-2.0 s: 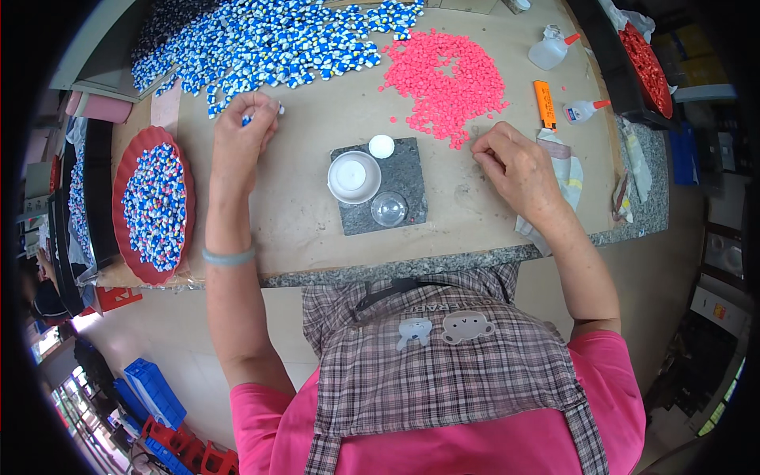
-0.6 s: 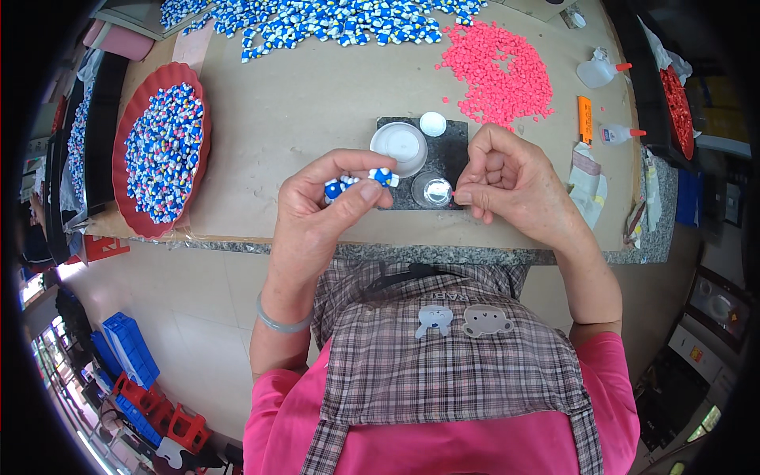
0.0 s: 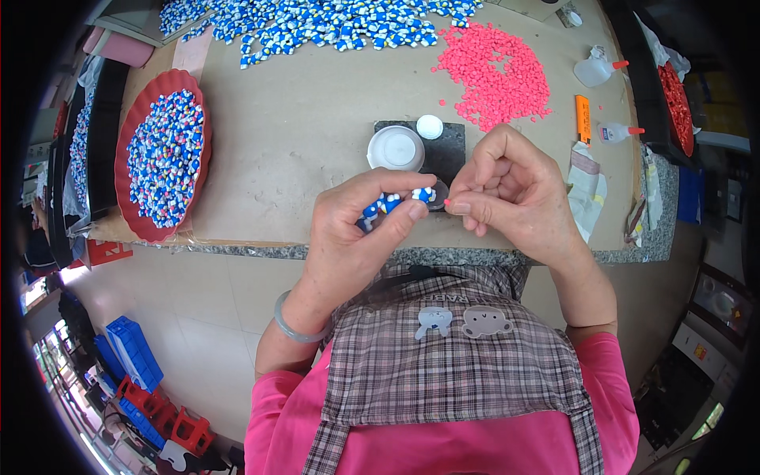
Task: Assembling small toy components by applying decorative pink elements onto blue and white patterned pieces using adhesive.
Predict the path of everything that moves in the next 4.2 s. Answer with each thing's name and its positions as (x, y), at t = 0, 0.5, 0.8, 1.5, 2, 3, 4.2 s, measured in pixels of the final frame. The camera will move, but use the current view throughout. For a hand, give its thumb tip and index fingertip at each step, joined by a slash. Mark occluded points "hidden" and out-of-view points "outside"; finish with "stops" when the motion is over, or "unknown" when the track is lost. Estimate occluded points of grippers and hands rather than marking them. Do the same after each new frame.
handful of blue and white toy pieces: (389, 203) (415, 211) (398, 215) (331, 184) (283, 148) (308, 98) (317, 136)
tiny pink decoration: (446, 203) (443, 200) (436, 214) (336, 161) hidden hidden hidden
tiny pink decoration: hidden hidden hidden hidden hidden (492, 162) (459, 195)
left hand: (418, 206)/(426, 183) (429, 209)/(440, 187) (419, 221)/(430, 196) (319, 163)/(348, 142) (283, 108)/(301, 96) (317, 63)/(330, 52) (330, 103)/(350, 87)
right hand: (454, 202)/(483, 182) (447, 203)/(470, 187) (448, 215)/(474, 206) (515, 139)/(513, 133) (517, 145)/(516, 141) (497, 161)/(494, 157) (463, 194)/(473, 178)

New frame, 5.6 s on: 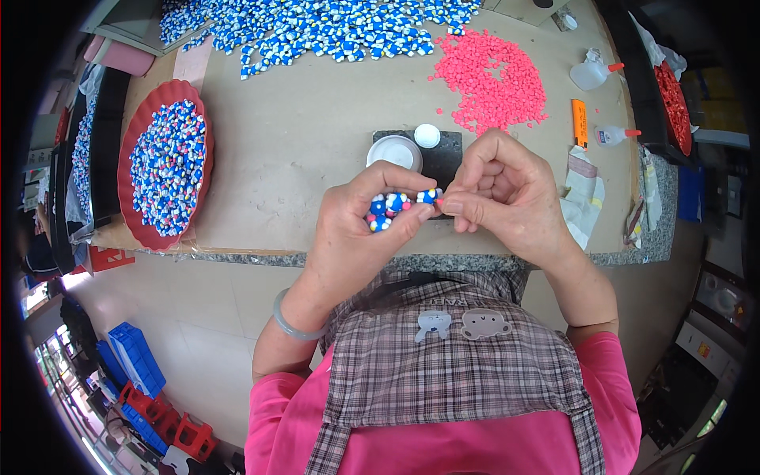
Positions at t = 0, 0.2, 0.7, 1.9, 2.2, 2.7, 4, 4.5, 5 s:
handful of blue and white toy pieces: (389, 207) (392, 210) (396, 218) (240, 187) (156, 174) hidden hidden hidden hidden
left hand: (427, 208)/(424, 187) (427, 211)/(424, 187) (423, 212)/(424, 190) (231, 153)/(248, 147) (156, 162)/(154, 155) (201, 130)/(193, 110) (348, 83)/(350, 64) stops
right hand: (449, 201)/(470, 183) (445, 204)/(467, 188) (442, 201)/(461, 192) (537, 135)/(540, 132) (535, 143)/(536, 139) (520, 128)/(516, 121) (443, 48)/(442, 39) (463, 32)/(464, 23) (486, 15)/(478, 8)

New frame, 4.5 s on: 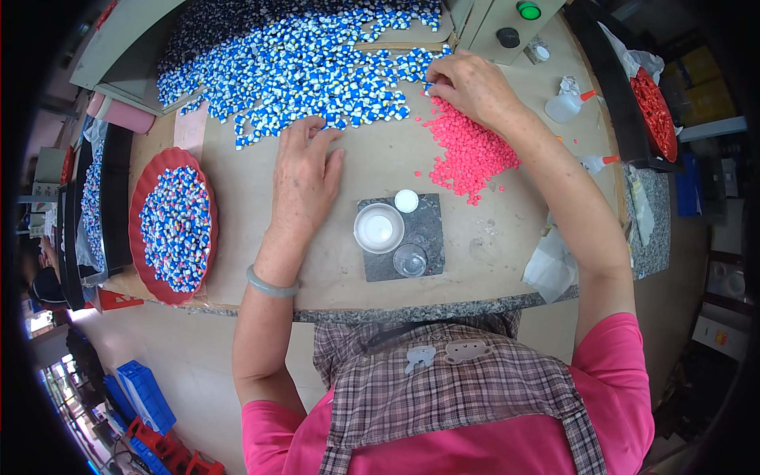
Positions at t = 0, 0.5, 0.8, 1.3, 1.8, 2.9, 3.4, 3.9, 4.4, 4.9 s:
blue and white toy piece: hidden hidden hidden hidden hidden (334, 165) (320, 226) (331, 224) stops
left hand: (333, 153)/(335, 135) (333, 153)/(334, 135) (335, 145)/(338, 126) (377, 139)/(383, 115) (378, 140)/(385, 118) (338, 173)/(349, 154) (323, 233)/(326, 218) (328, 228)/(334, 215) stops
right hand: (436, 85)/(437, 76) (457, 63)/(449, 56) (430, 68)/(417, 62) (408, 82)/(404, 78) (425, 115)/(423, 108) (508, 195)/(506, 187) (530, 184)/(523, 176) (501, 149)/(489, 136) (513, 171)/(499, 157) (523, 208)/(520, 200)

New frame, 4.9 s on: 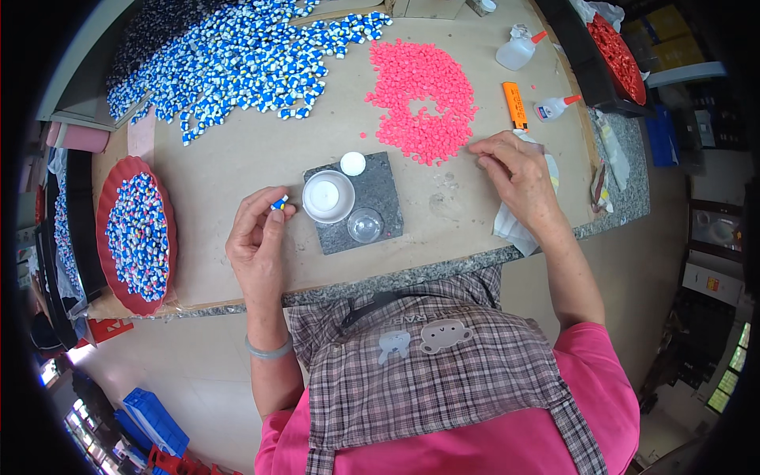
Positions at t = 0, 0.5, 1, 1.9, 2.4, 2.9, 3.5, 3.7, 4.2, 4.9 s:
blue and white toy piece: (279, 203) (282, 201) (284, 200) (282, 205) (367, 271) (429, 256) (422, 249) (419, 250) (416, 254) (355, 258)
tiny pink decoration: hidden hidden hidden hidden (437, 186) (455, 195) (448, 211) (444, 219) (437, 251) (419, 248)
left hand: (280, 209)/(282, 190) (282, 209)/(283, 191) (282, 207)/(282, 189) (283, 217)/(279, 192) (360, 274)/(366, 254) (426, 266)/(441, 251) (421, 260)/(436, 243) (420, 260)/(433, 244) (425, 256)/(427, 250) (366, 264)/(365, 244)
right hand: (484, 159)/(480, 151) (462, 165)/(454, 159) (441, 191)/(434, 183) (429, 182)/(427, 177) (440, 182)/(432, 179) (458, 193)/(447, 189) (452, 208)/(449, 202) (449, 219)/(449, 203) (440, 250)/(443, 219) (424, 241)/(430, 202)

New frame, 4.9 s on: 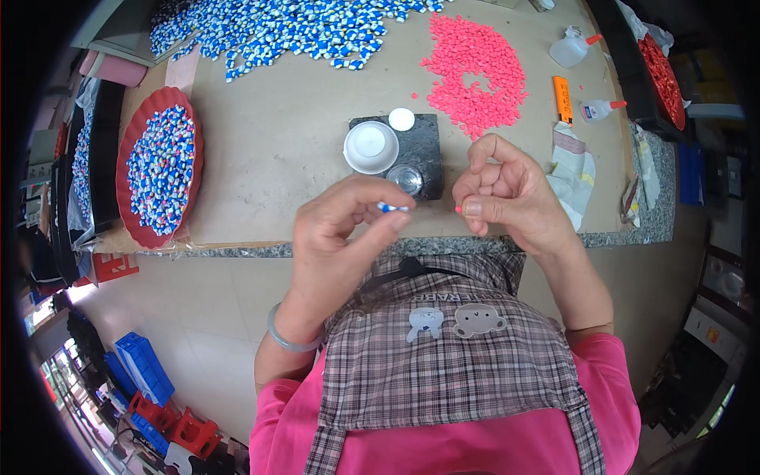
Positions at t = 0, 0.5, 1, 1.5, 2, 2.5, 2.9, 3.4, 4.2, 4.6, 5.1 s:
blue and white toy piece: (392, 208) (366, 200) (376, 202) (400, 200) (410, 205) (324, 165) (294, 142) (291, 133) (286, 117) (292, 137) (303, 168)
blue and white toy piece: hidden hidden hidden hidden hidden hidden hidden (341, 63) (309, 98) (316, 134) (334, 151)
tiny pink decoration: (458, 210) (428, 184) (422, 184) (414, 202) (370, 182) (329, 164) hidden hidden hidden hidden hidden
tiny pink decoration: hidden hidden hidden hidden hidden hidden hidden hidden (463, 171) (456, 177) (437, 183)
left hand: (402, 217)/(405, 194) (362, 208)/(367, 183) (370, 214)/(370, 189) (397, 212)/(394, 190) (404, 211)/(405, 197) (328, 176)/(320, 151) (284, 147)/(299, 124) (339, 70)/(342, 54) (310, 101)/(311, 88) (304, 133)/(312, 114) (330, 158)/(336, 136)
right hand: (465, 203)/(476, 166) (432, 180)/(447, 147) (429, 181)/(443, 148) (422, 196)/(442, 160) (422, 199)/(445, 161) (503, 152)/(506, 147) (505, 159)/(509, 157) (506, 160)/(511, 155) (464, 173)/(457, 165) (460, 171)/(457, 167) (440, 179)/(453, 156)

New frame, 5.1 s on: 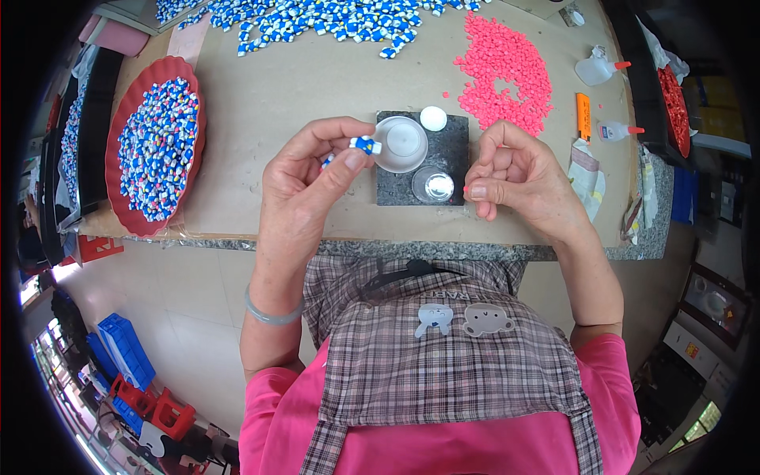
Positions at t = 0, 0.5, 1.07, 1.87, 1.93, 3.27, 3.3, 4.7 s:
blue and white toy piece: (328, 160) (338, 180) (354, 189) (377, 203) (350, 186) (308, 85) (315, 79) (326, 99)
blue and white toy piece: (365, 145) (388, 169) (430, 189) (417, 196) (390, 180) hidden hidden hidden
blue and white toy piece: (388, 52) (388, 52) (388, 52) (388, 52) (388, 52) (388, 52) (388, 52) (363, 83)
tiny pink decoration: (467, 190) (454, 189) (447, 194) (427, 195) (395, 178) hidden hidden hidden
left hand: (361, 153)/(367, 128) (383, 180)/(389, 154) (422, 197)/(434, 174) (403, 200)/(410, 180) (384, 188)/(388, 168) (340, 75)/(346, 63) (347, 67)/(350, 54) (358, 90)/(363, 76)
right hand: (470, 186)/(485, 164) (457, 186)/(483, 165) (458, 191)/(487, 168) (462, 191)/(480, 182) (490, 174)/(501, 166) (521, 160)/(524, 156) (522, 160)/(524, 155) (461, 185)/(484, 164)

